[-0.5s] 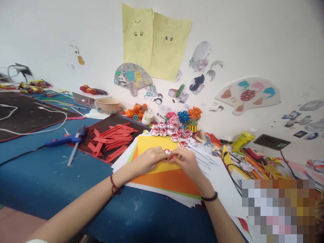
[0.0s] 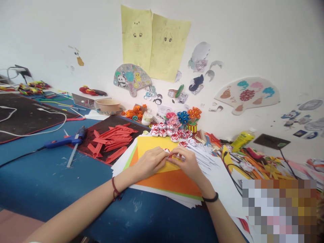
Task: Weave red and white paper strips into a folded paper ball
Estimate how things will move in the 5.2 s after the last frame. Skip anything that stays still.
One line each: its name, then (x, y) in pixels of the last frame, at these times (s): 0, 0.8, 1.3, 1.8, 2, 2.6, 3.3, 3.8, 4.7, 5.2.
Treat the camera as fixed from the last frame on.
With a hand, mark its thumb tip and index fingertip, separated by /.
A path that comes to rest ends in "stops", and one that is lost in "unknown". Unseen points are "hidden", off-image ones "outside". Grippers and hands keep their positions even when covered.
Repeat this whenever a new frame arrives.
right hand: (168, 159)/(170, 156) (169, 159)/(169, 155) (171, 159)/(169, 155) (172, 156)/(168, 154) (172, 156)/(169, 153) (170, 155)/(169, 156) (168, 158)/(168, 165) (170, 156)/(169, 160) (171, 153)/(172, 160) (168, 156)/(168, 160)

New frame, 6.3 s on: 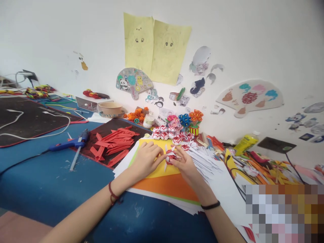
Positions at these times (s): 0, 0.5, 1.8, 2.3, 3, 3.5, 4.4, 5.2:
red and white woven paper ball: (171, 157) (171, 156) (173, 165) (173, 163) (174, 162) (172, 164) (174, 169) (176, 163)
left hand: (166, 155)/(160, 156) (163, 153)/(160, 155) (168, 160)/(165, 164) (171, 167)/(169, 171) (172, 165)/(166, 170) (170, 160)/(167, 163) (169, 164)/(168, 166) (170, 167)/(170, 166)

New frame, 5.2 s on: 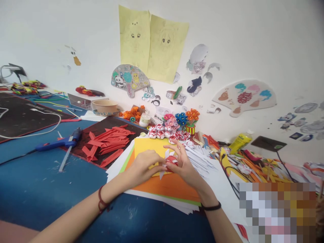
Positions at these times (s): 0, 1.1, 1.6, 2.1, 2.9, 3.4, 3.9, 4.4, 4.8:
red and white woven paper ball: (171, 163) (168, 158) (169, 161) (169, 161) (169, 157) (167, 161) (167, 161) (167, 159) (166, 156)
left hand: (164, 167)/(165, 166) (161, 163)/(166, 162) (163, 165)/(167, 164) (164, 165)/(167, 164) (161, 159)/(162, 160) (162, 162)/(161, 161) (162, 160)/(161, 161) (164, 165)/(166, 152) (162, 163)/(163, 151)
right hand: (168, 163)/(173, 141) (168, 160)/(174, 139) (168, 161)/(174, 139) (169, 161)/(175, 139) (166, 166)/(172, 138) (162, 168)/(162, 152) (162, 167)/(163, 153) (165, 165)/(164, 152) (166, 163)/(172, 144)

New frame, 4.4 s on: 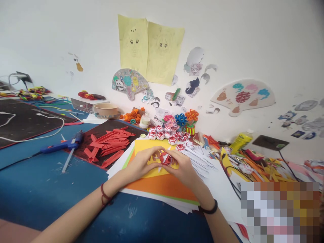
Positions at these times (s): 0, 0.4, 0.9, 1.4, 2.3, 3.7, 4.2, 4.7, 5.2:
red and white woven paper ball: (166, 159) (164, 156) (163, 153) (163, 153) (163, 152) (161, 160) (160, 162) (163, 160) (160, 152)
left hand: (162, 164)/(164, 152) (161, 162)/(162, 150) (159, 157)/(158, 147) (159, 158)/(160, 149) (155, 155)/(157, 149) (162, 162)/(161, 159) (161, 160)/(160, 160) (163, 163)/(163, 161) (160, 159)/(160, 159)
right hand: (163, 164)/(163, 152) (164, 162)/(170, 143) (164, 158)/(168, 149) (164, 159)/(167, 152) (168, 155)/(167, 147) (161, 161)/(161, 158) (163, 161)/(161, 161) (165, 161)/(163, 163) (166, 158)/(160, 156)

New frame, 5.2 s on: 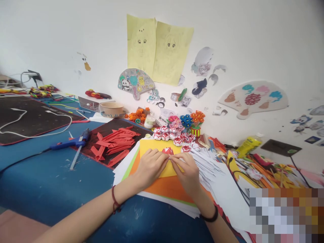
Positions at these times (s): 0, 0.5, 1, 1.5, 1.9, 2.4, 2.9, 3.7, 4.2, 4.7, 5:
red and white woven paper ball: (168, 153) (166, 158) (163, 161) (167, 160) (167, 157) (170, 164) (171, 163) (173, 167) (170, 162) (172, 160) (175, 158)
left hand: (167, 160)/(168, 160) (165, 167)/(164, 167) (167, 172)/(162, 175) (168, 166)/(168, 166) (165, 159)/(165, 161) (167, 161)/(167, 164) (168, 161)/(167, 163) (170, 162)/(168, 164) (162, 156)/(161, 160) (164, 160)/(161, 166) (164, 164)/(167, 164)
right hand: (174, 160)/(168, 157) (172, 165)/(170, 174) (172, 169)/(170, 178) (172, 163)/(171, 168) (168, 163)/(169, 164) (172, 163)/(173, 167) (176, 162)/(173, 165) (177, 158)/(166, 154) (169, 164)/(173, 149) (167, 163)/(172, 155) (170, 161)/(174, 153)

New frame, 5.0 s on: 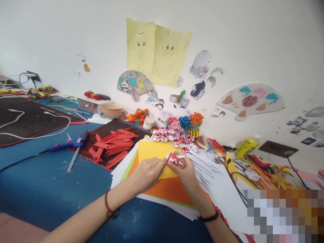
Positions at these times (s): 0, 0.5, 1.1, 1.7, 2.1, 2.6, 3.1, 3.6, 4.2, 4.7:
red and white woven paper ball: (173, 160) (172, 160) (161, 170) (159, 161) (168, 154) (169, 157) (170, 157) (170, 159) (166, 161) (167, 159)
left hand: (162, 165)/(165, 166) (160, 163)/(168, 160) (166, 160)/(164, 161) (149, 156)/(154, 154) (162, 154)/(161, 155) (166, 155)/(164, 153) (167, 161)/(168, 160) (166, 163)/(167, 163) (165, 170)/(161, 172) (166, 164)/(165, 163)
right hand: (168, 163)/(172, 155) (172, 162)/(172, 154) (180, 153)/(173, 149) (168, 164)/(168, 156) (170, 160)/(172, 151) (169, 159)/(170, 152) (171, 160)/(171, 156) (172, 162)/(171, 168) (169, 166)/(168, 174) (168, 163)/(168, 167)

